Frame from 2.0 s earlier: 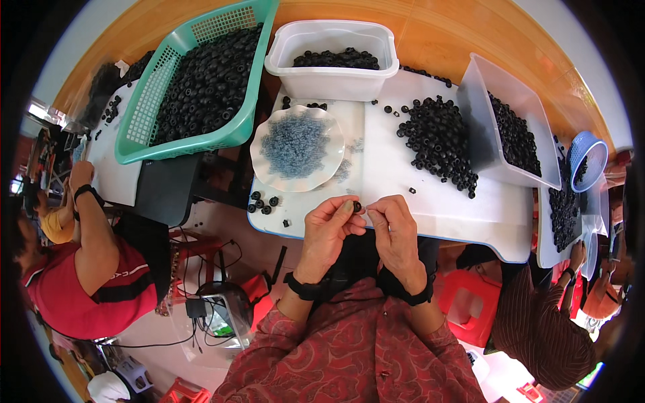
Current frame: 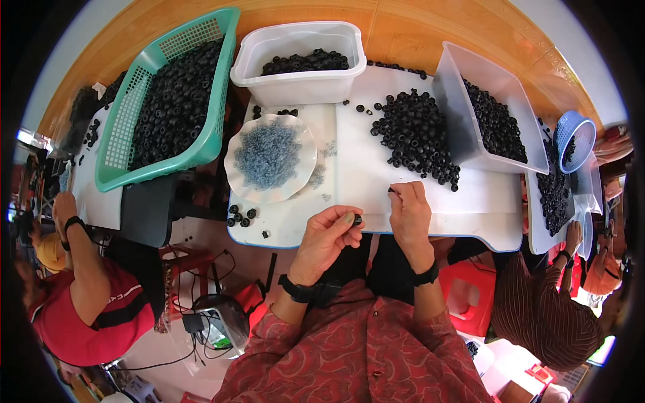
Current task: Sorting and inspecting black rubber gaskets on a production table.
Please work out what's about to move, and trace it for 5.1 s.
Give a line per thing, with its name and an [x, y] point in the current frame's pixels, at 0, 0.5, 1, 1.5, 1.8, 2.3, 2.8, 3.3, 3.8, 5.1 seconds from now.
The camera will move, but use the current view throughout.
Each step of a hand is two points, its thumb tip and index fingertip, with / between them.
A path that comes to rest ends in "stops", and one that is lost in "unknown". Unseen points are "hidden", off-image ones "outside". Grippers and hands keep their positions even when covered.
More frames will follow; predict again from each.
black rubber gasket: [357, 220] [363, 217] [369, 216] [372, 217] [373, 216] [376, 218] [375, 218] hidden hidden hidden
small black cylindrical insert: [390, 189] [384, 208] [383, 216] [381, 215] [381, 215] [381, 217] hidden hidden hidden hidden
left hand: [348, 215]/[360, 212] [353, 212]/[366, 208] [359, 212]/[371, 205] [362, 213]/[373, 205] [364, 213]/[372, 205] [367, 217]/[372, 209] [365, 218]/[370, 211] [363, 202]/[366, 199] [365, 185]/[369, 182] [379, 203]/[376, 190]
right hand: [395, 195]/[395, 189] [385, 213]/[382, 197] [385, 219]/[384, 210] [381, 220]/[383, 212] [380, 220]/[383, 212] [379, 222]/[381, 215] [376, 224]/[378, 214] [373, 210]/[372, 202] [376, 192]/[373, 188] [371, 195]/[360, 170]

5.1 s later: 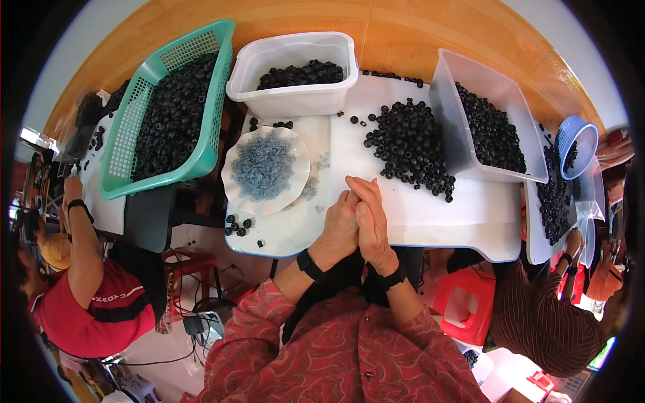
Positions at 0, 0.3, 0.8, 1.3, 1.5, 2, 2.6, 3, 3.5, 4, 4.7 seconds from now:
left hand: [373, 213]/[369, 200] [374, 206]/[372, 196] [373, 210]/[373, 197] [372, 209]/[371, 197] [367, 211]/[367, 199] [363, 202]/[364, 187] [364, 206]/[366, 187] [366, 211]/[368, 187] [364, 211]/[366, 189] [373, 194]/[369, 178] [355, 200]/[356, 184]
right hand: [362, 206]/[352, 181] [358, 210]/[355, 183] [351, 217]/[353, 186] [351, 211]/[353, 183] [360, 205]/[355, 184] [367, 194]/[370, 189] [367, 195]/[370, 192] [368, 198]/[370, 196] [368, 198]/[371, 197] [371, 196]/[374, 196] [368, 192]/[369, 191]

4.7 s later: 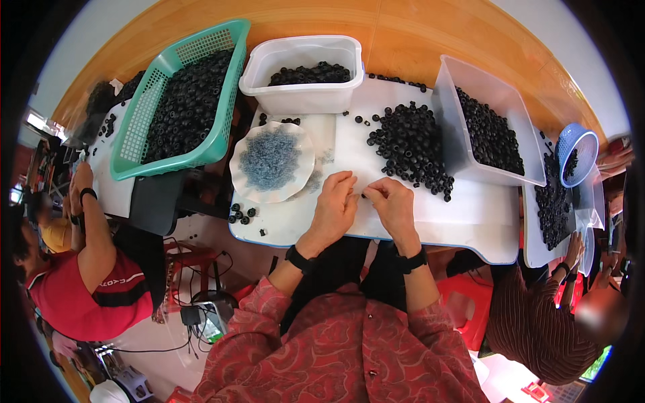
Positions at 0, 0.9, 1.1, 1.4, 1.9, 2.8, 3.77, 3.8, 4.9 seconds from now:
black rubber gasket: [364, 195] [364, 196] [364, 197] [367, 197] [360, 209] [359, 214] [353, 201] [354, 200] [330, 193]
left hand: [355, 196]/[356, 181] [354, 215]/[349, 194] [355, 214]/[349, 193] [355, 211]/[351, 193] [352, 215]/[353, 204] [351, 221]/[351, 210] [338, 222]/[334, 209] [338, 223]/[334, 209] [325, 224]/[325, 213]
right hand: [368, 189]/[369, 188] [370, 200]/[367, 190] [369, 199]/[367, 190] [372, 200]/[372, 191] [370, 211]/[366, 202] [365, 218]/[362, 206] [363, 205]/[359, 197] [363, 205]/[359, 198] [336, 195]/[334, 185]

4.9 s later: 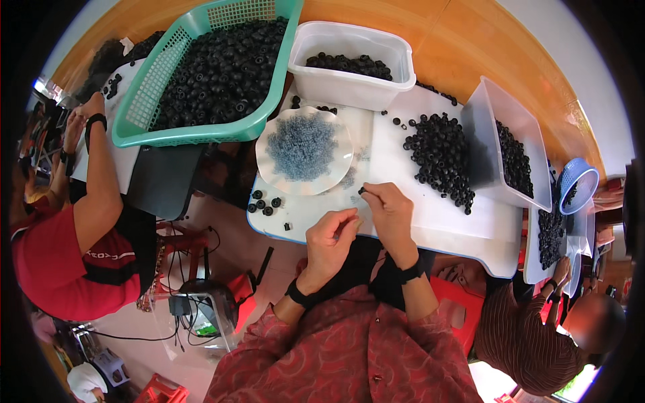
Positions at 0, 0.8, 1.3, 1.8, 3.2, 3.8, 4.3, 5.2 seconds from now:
black rubber gasket: [362, 190] [382, 219] [390, 226] [392, 228] [401, 243] [429, 271] [435, 263] [414, 231]
left hand: [354, 222]/[355, 211] [372, 226]/[376, 213] [380, 231]/[384, 219] [386, 226]/[382, 226] [391, 238]/[396, 232] [425, 265]/[429, 257] [429, 260]/[430, 254] [406, 231]/[411, 225]
right hand: [368, 193]/[368, 183] [389, 227]/[389, 210] [392, 235]/[394, 218] [397, 231]/[394, 220] [408, 249]/[405, 234] [435, 276]/[433, 263] [434, 273]/[437, 259] [416, 239]/[417, 225]

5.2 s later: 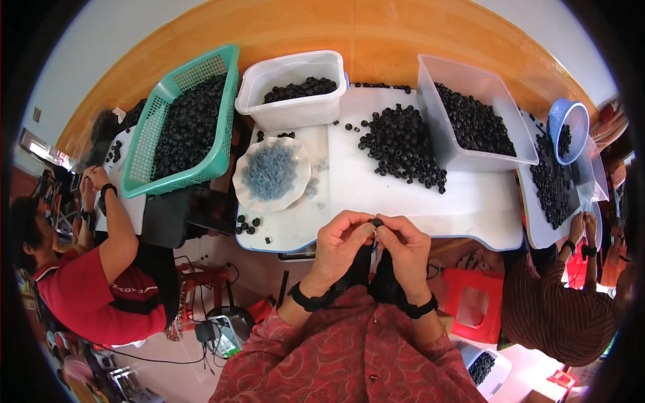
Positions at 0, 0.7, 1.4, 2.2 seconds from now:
black rubber gasket: hidden hidden [380, 164] [369, 198]
left hand: [366, 224]/[372, 218] [304, 83]/[309, 88] [389, 168]/[379, 161] [367, 203]/[374, 190]
right hand: [380, 230]/[378, 216] [387, 215]/[388, 207] stops

